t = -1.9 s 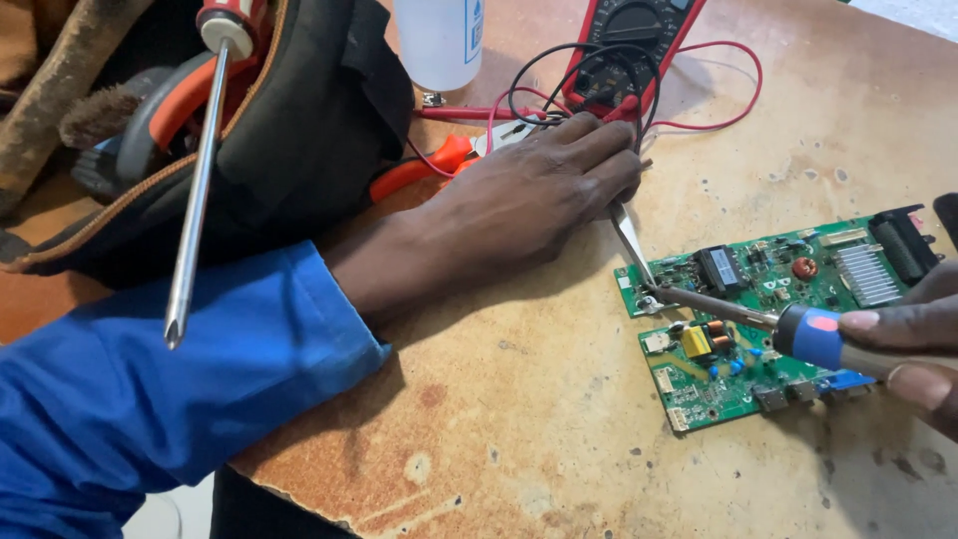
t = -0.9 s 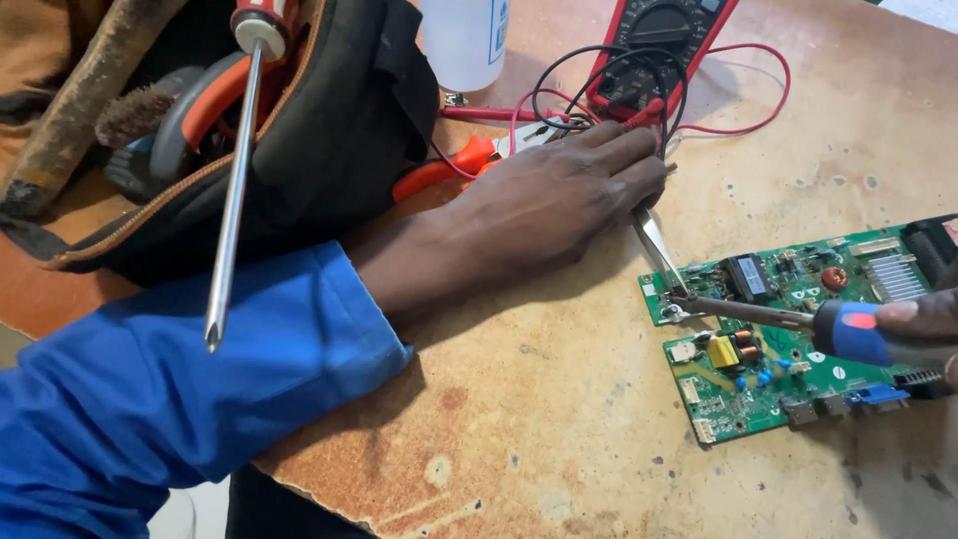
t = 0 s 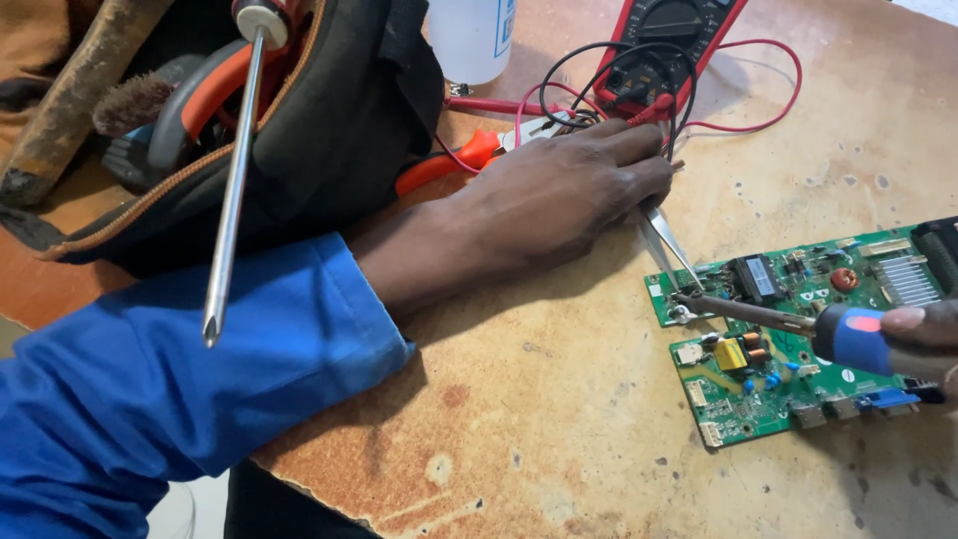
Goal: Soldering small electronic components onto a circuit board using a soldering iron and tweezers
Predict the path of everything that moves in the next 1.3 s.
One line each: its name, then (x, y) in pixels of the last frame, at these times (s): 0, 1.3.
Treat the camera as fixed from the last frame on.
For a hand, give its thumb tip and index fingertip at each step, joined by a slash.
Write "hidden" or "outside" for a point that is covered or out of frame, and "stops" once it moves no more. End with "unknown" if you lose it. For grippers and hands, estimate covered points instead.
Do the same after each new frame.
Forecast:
left hand: (641, 217)/(647, 199) (637, 225)/(629, 214)

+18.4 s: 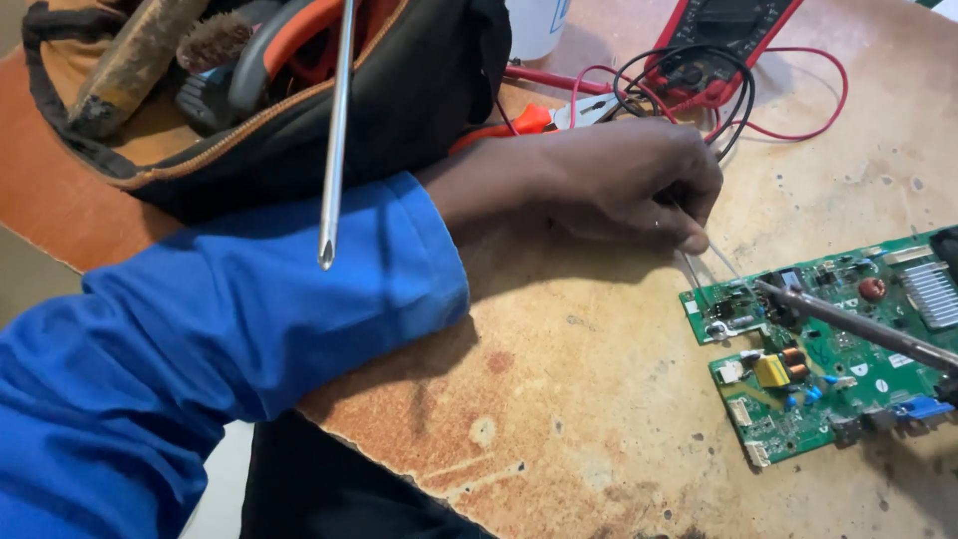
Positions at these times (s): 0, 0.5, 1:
left hand: (698, 247)/(675, 238) (703, 246)/(683, 239) (697, 240)/(694, 238)

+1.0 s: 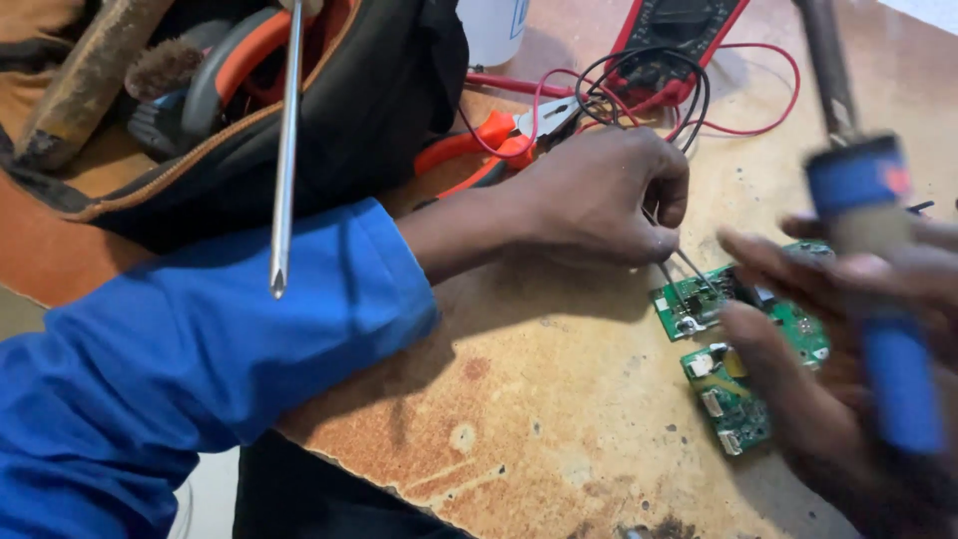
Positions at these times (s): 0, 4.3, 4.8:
left hand: (666, 232)/(663, 230) (664, 258)/(628, 211) (656, 252)/(628, 229)

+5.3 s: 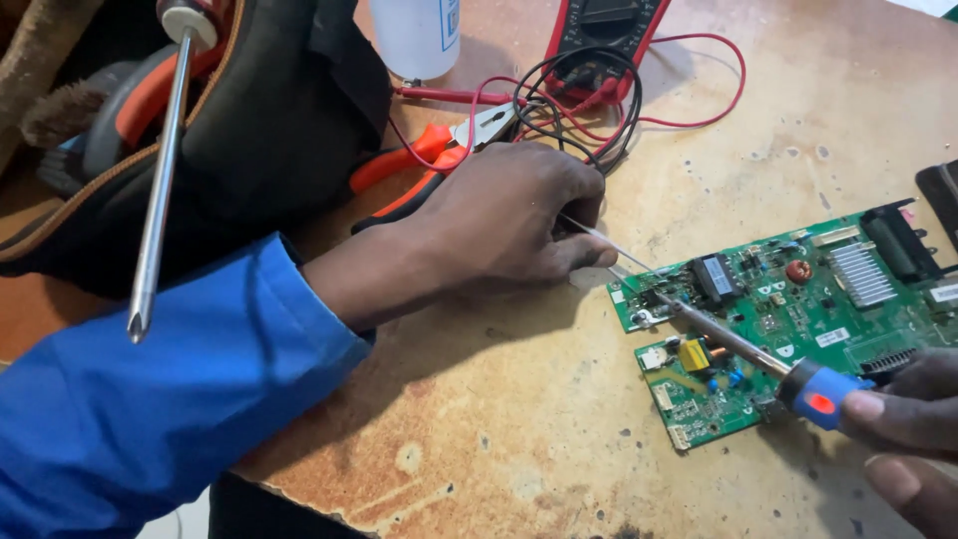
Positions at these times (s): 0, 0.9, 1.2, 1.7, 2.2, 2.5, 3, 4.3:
soldering iron with blue collar: (816, 392) (825, 359) (842, 327) (835, 346) (829, 353) (828, 358) (821, 371) (811, 351)
metal tweezers: (602, 244) (601, 244) (603, 242) (601, 243) (603, 242) (603, 244) (600, 267) (592, 229)
left hand: (610, 255)/(575, 227) (612, 259)/(570, 224) (614, 257)/(572, 227) (615, 258)/(574, 224) (614, 259)/(573, 219) (614, 264)/(565, 221) (614, 277)/(565, 242) (581, 238)/(551, 213)
right hand: (881, 459)/(856, 392) (897, 418)/(868, 365) (922, 338)/(890, 314) (904, 378)/(867, 324) (899, 391)/(861, 341) (900, 393)/(869, 344) (896, 426)/(861, 362) (903, 381)/(865, 327)

